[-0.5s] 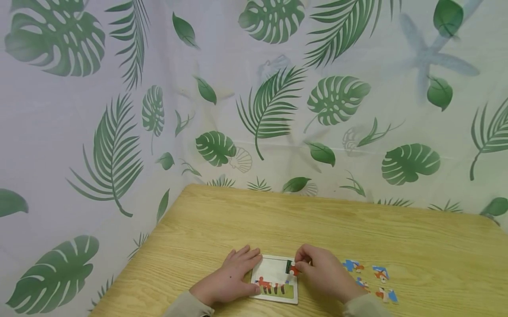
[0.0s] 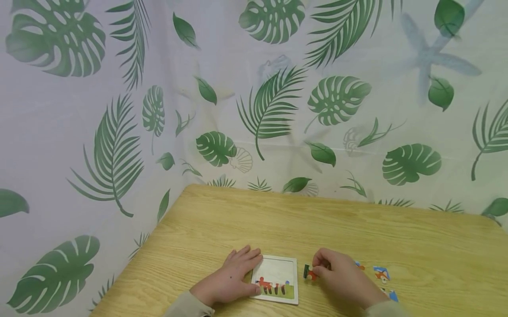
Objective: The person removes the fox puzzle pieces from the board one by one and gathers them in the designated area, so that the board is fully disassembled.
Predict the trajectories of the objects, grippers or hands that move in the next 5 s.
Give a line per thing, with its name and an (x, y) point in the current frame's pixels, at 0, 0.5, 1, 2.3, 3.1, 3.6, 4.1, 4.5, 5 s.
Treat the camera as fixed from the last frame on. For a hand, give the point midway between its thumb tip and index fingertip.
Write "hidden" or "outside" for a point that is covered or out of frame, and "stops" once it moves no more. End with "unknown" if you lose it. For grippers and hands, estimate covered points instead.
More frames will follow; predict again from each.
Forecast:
orange puzzle piece with dark green edge: (311, 273) (329, 279) (334, 284) (334, 284) hidden hidden hidden (338, 282) (338, 282)
right hand: (317, 259) (333, 264) (336, 269) (336, 266) (320, 267) (308, 271) (297, 279) (293, 281) (291, 281)

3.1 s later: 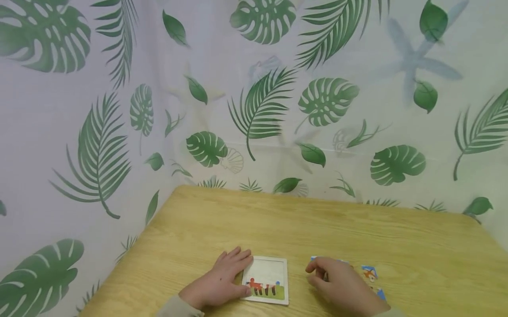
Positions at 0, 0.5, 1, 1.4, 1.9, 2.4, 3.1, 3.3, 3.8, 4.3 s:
light green corner puzzle piece: (279, 291) (279, 291) (279, 291) (279, 290) (279, 290) (278, 290) (279, 291) (279, 290) (280, 289) (326, 280)
right hand: (310, 266) (299, 271) (288, 279) (283, 281) (282, 281) (282, 280) (281, 278) (281, 278) (288, 267) (327, 265)

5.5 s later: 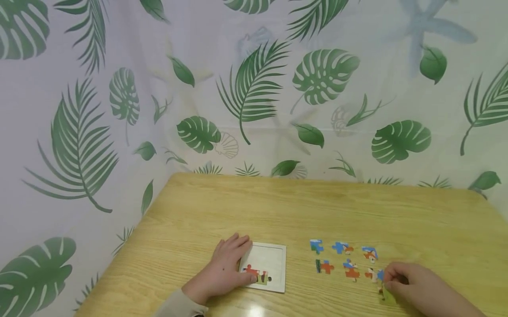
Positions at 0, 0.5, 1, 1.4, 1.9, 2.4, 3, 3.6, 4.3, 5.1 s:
right hand: (381, 272) (378, 274) (379, 276) (379, 277) (378, 273) (378, 272) (374, 263) (335, 258) (295, 254) (269, 262)

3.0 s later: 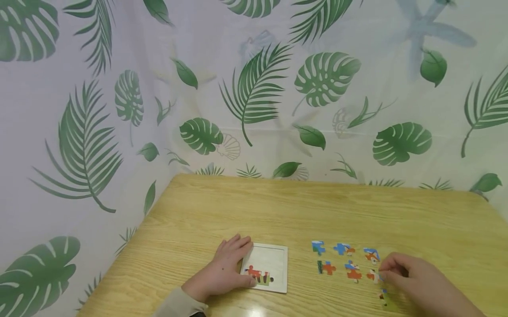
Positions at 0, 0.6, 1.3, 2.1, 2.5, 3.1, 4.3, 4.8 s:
right hand: (376, 264) (337, 259) (297, 255) (271, 262) (271, 263) (272, 266) (272, 266) (274, 263)

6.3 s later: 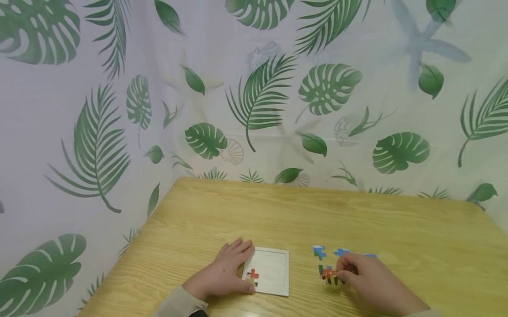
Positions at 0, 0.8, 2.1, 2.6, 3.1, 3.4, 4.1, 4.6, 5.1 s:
puzzle piece with dark fox legs: (332, 277) (355, 293) (357, 296) stops
right hand: (337, 265) (358, 276) (360, 280) (359, 282) (357, 278) (354, 274) (339, 268) (313, 263) (289, 261)

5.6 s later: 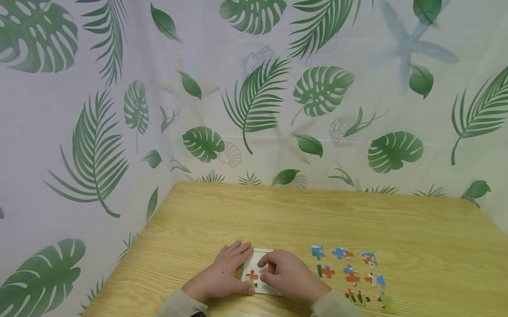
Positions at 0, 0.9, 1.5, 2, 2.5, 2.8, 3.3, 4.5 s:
green corner puzzle piece with orange tab: (252, 279) (252, 280) (252, 279) (253, 277) (257, 277) (278, 277) (311, 285) (328, 295)
right hand: (267, 262) (261, 266) (261, 267) (261, 266) (268, 259) (284, 257) (314, 264) (328, 273)

